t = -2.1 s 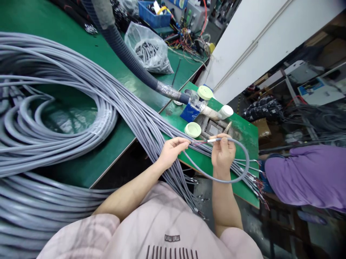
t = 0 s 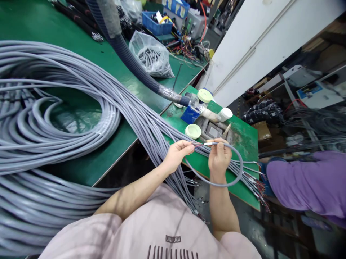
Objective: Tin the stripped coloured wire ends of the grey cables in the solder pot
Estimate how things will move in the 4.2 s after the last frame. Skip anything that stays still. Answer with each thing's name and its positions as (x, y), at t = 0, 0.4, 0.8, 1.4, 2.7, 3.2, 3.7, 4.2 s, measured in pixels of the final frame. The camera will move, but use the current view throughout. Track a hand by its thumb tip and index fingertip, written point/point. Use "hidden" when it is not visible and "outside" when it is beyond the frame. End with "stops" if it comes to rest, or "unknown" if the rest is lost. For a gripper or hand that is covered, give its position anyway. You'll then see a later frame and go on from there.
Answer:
grey cable with stripped coloured wire ends: (238, 179) (238, 180) (238, 179) (239, 180) (225, 161) (238, 161) (230, 156) (230, 155)
left hand: (196, 146)/(193, 149) (196, 149)/(191, 149) (193, 145)/(191, 148) (195, 151)/(191, 154) (187, 145)/(187, 146) stops
right hand: (220, 142)/(216, 141) (220, 143)/(215, 142) (220, 143)/(215, 142) (221, 145)/(216, 143) (205, 122)/(202, 124) (223, 123)/(219, 125) (229, 124)/(225, 127) (228, 125)/(224, 127)

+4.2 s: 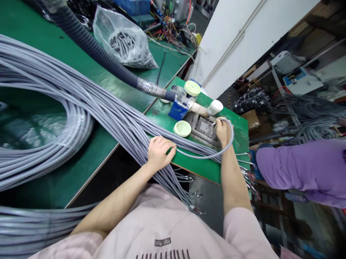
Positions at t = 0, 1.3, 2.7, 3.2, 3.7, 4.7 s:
grey cable with stripped coloured wire ends: (221, 153) (187, 214) (194, 211) (194, 208) (199, 207) (208, 217)
left hand: (175, 147)/(176, 147) (195, 166)/(199, 175) (191, 162)/(189, 162) (188, 159)/(183, 162) (187, 157)/(183, 160) (205, 164)/(206, 161)
right hand: (218, 120)/(214, 122) (185, 190)/(176, 190) (193, 189)/(185, 186) (192, 187)/(184, 184) (191, 183)/(188, 180) (225, 209)/(219, 202)

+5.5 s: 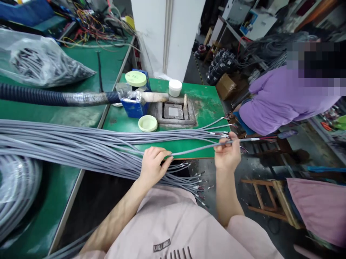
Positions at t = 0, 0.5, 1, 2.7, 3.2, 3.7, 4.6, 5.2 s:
grey cable with stripped coloured wire ends: (195, 150) (175, 187) (175, 191) (187, 191) (178, 182) (179, 159) (186, 149) (184, 147)
left hand: (171, 156)/(171, 154) (166, 155)/(168, 158) (158, 153)/(158, 154) (164, 157)/(163, 152) (163, 149)/(161, 149) (150, 148)/(152, 148) stops
right hand: (234, 137)/(226, 134) (171, 171)/(165, 173) (169, 162)/(165, 164) (169, 151)/(165, 153) (161, 136)/(162, 141) (149, 118)/(151, 122) (176, 107)/(177, 109) (176, 108)/(177, 110)

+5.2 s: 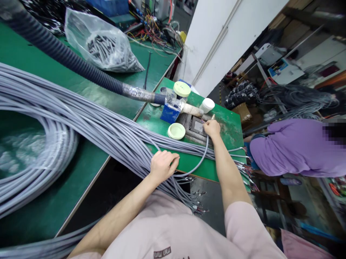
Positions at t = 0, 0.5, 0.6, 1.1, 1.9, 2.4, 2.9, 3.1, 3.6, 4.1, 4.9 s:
grey cable with stripped coloured wire ends: (200, 164) (201, 164) (201, 164) (209, 173) (198, 206) (198, 208) (195, 215) (195, 217) (193, 225) (192, 218) (220, 171)
left hand: (178, 157)/(178, 158) (178, 158)/(178, 158) (178, 158)/(178, 158) (178, 158)/(178, 158) (189, 159)/(186, 158) (196, 165)/(196, 161) (204, 181)/(201, 184) (203, 183)/(201, 182) (203, 192)/(202, 193) (191, 177)/(192, 177) (172, 154)/(175, 152)
right hand: (205, 125)/(204, 126) (206, 125)/(205, 126) (205, 125)/(204, 127) (210, 130)/(209, 134) (193, 163)/(190, 159) (198, 170)/(198, 158) (201, 167)/(200, 171) (199, 166)/(199, 171) (206, 178)/(191, 176) (210, 155)/(206, 156) (205, 132)/(199, 129)

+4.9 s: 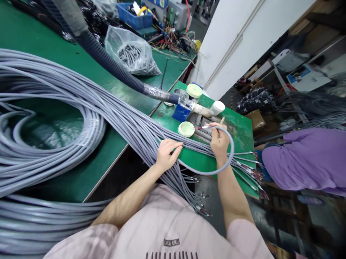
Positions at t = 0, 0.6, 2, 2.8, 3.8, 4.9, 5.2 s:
grey cable with stripped coloured wire ends: (226, 165) (213, 156) (215, 144) (217, 202) (208, 234) (203, 213) (201, 206)
left hand: (182, 147)/(185, 145) (183, 149)/(186, 147) (182, 149)/(185, 145) (203, 158)/(204, 162) (220, 189)/(207, 193) (210, 176)/(201, 182) (206, 173)/(199, 179)
right hand: (214, 128)/(208, 126) (197, 120)/(193, 121) (219, 121)/(216, 121) (209, 172)/(209, 165) (202, 208)/(208, 199) (202, 186)/(198, 193) (200, 183)/(197, 192)

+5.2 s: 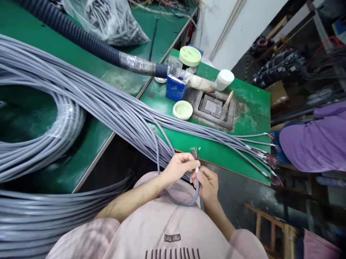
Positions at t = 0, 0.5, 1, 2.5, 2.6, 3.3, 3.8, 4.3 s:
grey cable with stripped coloured wire ends: (195, 199) (197, 198) (196, 199) (193, 200) (193, 200) (194, 196) (195, 192) (197, 188)
left hand: (202, 162)/(195, 168) (198, 160)/(194, 160) (196, 155)/(196, 156) (194, 156)/(190, 159) (194, 157)/(190, 160) (196, 158)/(193, 161) (195, 156)/(193, 160) (195, 153)/(192, 156)
right hand: (197, 172)/(193, 181) (197, 173)/(193, 181) (197, 174)/(192, 182) (194, 178)/(189, 183) (194, 179)/(189, 184) (194, 171)/(197, 155) (196, 163)/(199, 164) (198, 151)/(198, 155)

